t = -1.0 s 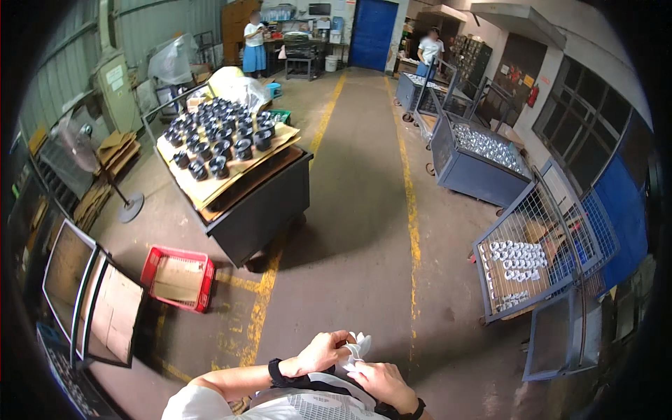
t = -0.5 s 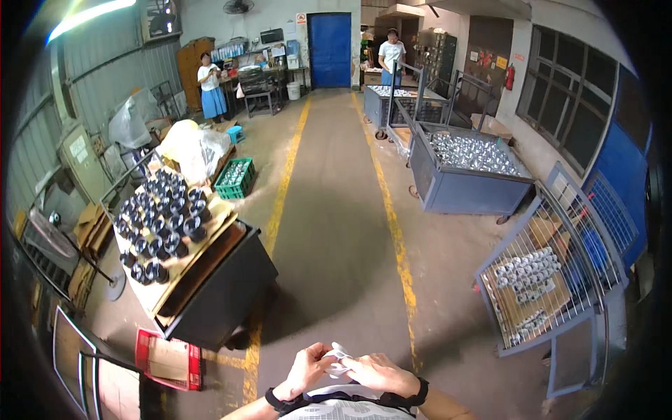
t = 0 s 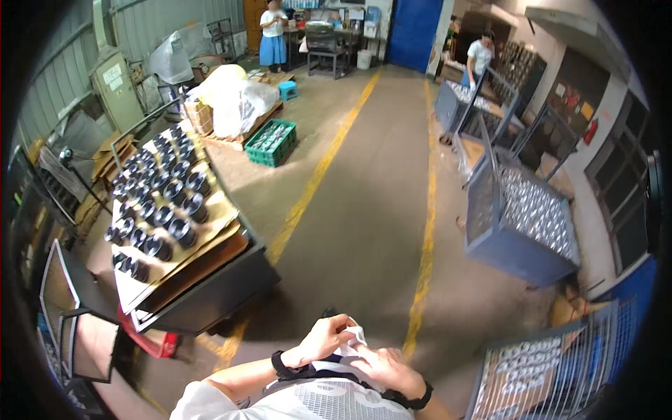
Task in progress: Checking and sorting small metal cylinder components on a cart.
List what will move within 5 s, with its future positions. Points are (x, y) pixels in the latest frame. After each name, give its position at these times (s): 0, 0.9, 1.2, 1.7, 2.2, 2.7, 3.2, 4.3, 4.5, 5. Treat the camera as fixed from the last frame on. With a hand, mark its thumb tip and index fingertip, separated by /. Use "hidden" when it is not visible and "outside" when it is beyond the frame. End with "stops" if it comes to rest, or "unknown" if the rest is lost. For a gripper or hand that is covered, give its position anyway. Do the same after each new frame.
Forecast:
white work glove: (353, 340) (355, 138) (352, 121) (356, 88) (353, 78) (352, 69) (347, 60) (342, 55) (344, 55) (350, 54)
left hand: (352, 334)/(353, 329) (352, 140)/(352, 141) (350, 121)/(349, 123) (355, 88)/(355, 90) (353, 78)/(353, 80) (351, 68)/(350, 70) (346, 59)/(346, 62) (347, 54)/(346, 55) (352, 54)/(350, 54) (356, 53)/(355, 53)
right hand: (354, 363)/(354, 346) (363, 144)/(357, 142) (358, 121)/(354, 123) (358, 92)/(358, 93) (359, 77)/(356, 79) (355, 68)/(354, 68) (348, 59)/(348, 58) (350, 59)/(349, 60) (351, 57)/(351, 59) (357, 56)/(360, 55)

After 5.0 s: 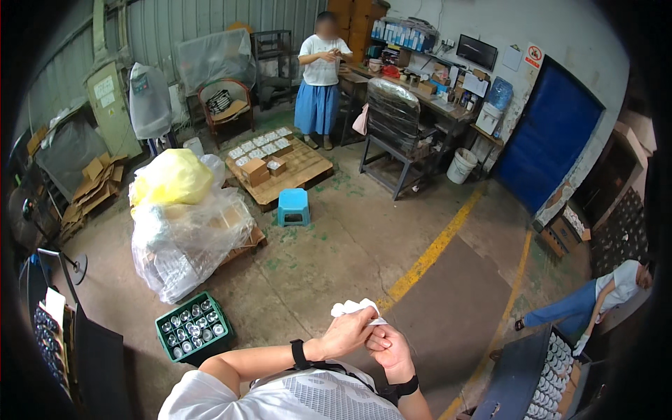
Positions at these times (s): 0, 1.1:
left hand: (373, 326)/(373, 318) (373, 336)/(367, 332)
right hand: (377, 324)/(382, 332) (375, 320)/(360, 309)

